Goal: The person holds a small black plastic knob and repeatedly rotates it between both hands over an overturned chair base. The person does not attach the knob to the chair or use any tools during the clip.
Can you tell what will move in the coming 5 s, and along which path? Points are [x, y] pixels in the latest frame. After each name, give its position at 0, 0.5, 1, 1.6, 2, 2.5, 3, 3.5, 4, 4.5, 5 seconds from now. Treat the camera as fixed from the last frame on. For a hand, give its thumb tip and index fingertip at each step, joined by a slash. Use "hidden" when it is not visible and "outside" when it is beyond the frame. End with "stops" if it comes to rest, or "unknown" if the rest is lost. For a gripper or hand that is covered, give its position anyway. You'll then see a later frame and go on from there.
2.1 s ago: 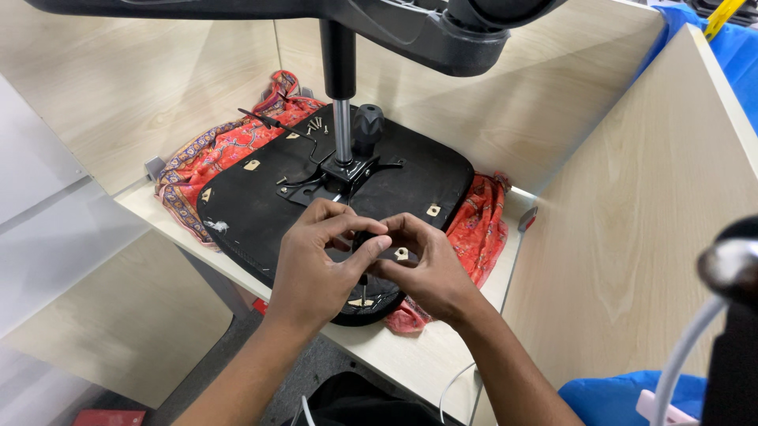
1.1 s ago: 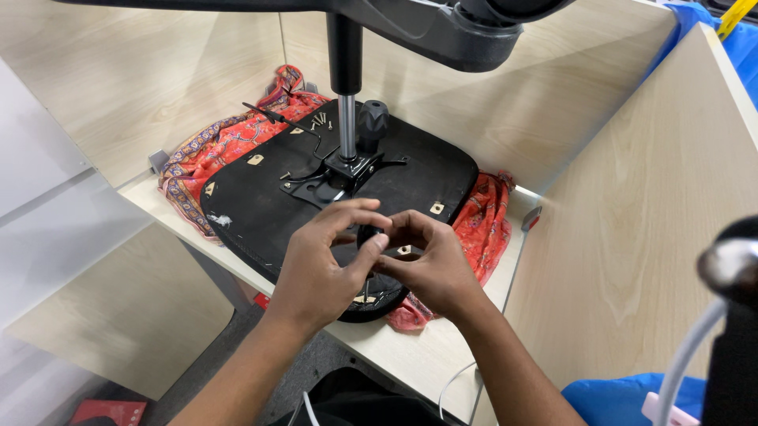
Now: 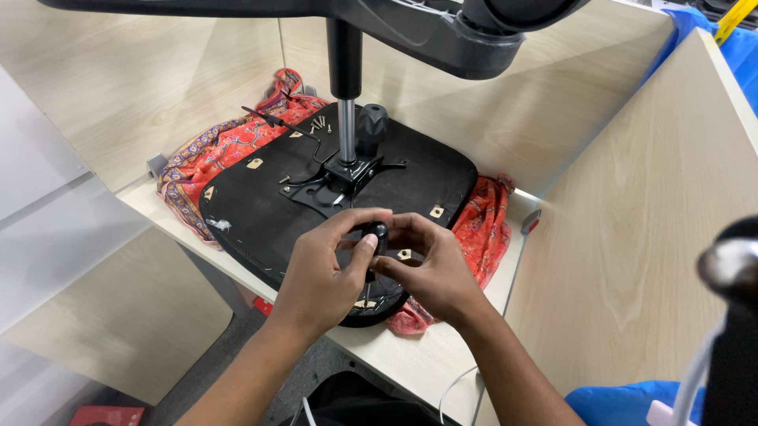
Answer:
left hand: [375, 239]/[388, 217] [390, 249]/[389, 222] [383, 245]/[386, 227] [384, 248]/[384, 222] [383, 247]/[378, 221] [385, 246]/[387, 219] [375, 235]/[378, 205] [384, 251]/[385, 229] [383, 247]/[384, 222] [378, 244]/[387, 215] [378, 242]/[384, 209]

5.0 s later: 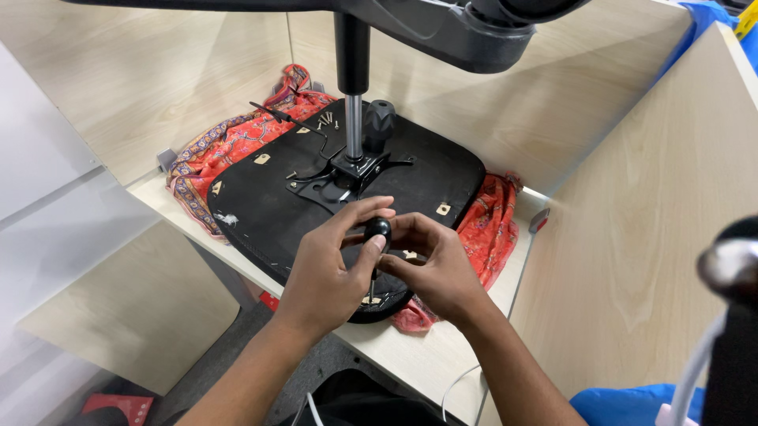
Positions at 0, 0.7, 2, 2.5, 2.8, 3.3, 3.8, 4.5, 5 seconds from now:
left hand: [382, 238]/[388, 205] [386, 246]/[388, 222] [382, 236]/[386, 208] [388, 242]/[385, 225] [389, 240]/[388, 217] [391, 237]/[388, 219] [385, 240]/[381, 222] stops

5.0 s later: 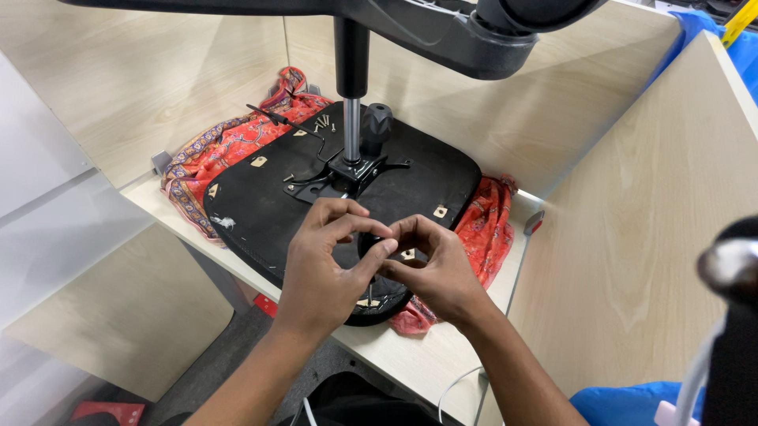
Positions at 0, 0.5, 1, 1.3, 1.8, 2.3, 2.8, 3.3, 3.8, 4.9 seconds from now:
black plastic knob with metal shaft: [370, 248] [379, 245] [382, 240] [380, 246] [384, 242] [378, 246] [375, 251] [379, 247] stops
left hand: [386, 243]/[385, 229] [388, 242]/[387, 223] [386, 241]/[389, 212] [395, 242]/[392, 227] [385, 243]/[391, 213] [389, 244]/[391, 224] [393, 248]/[390, 230] [389, 245]/[394, 228] [386, 235]/[393, 210] [390, 241]/[393, 218]

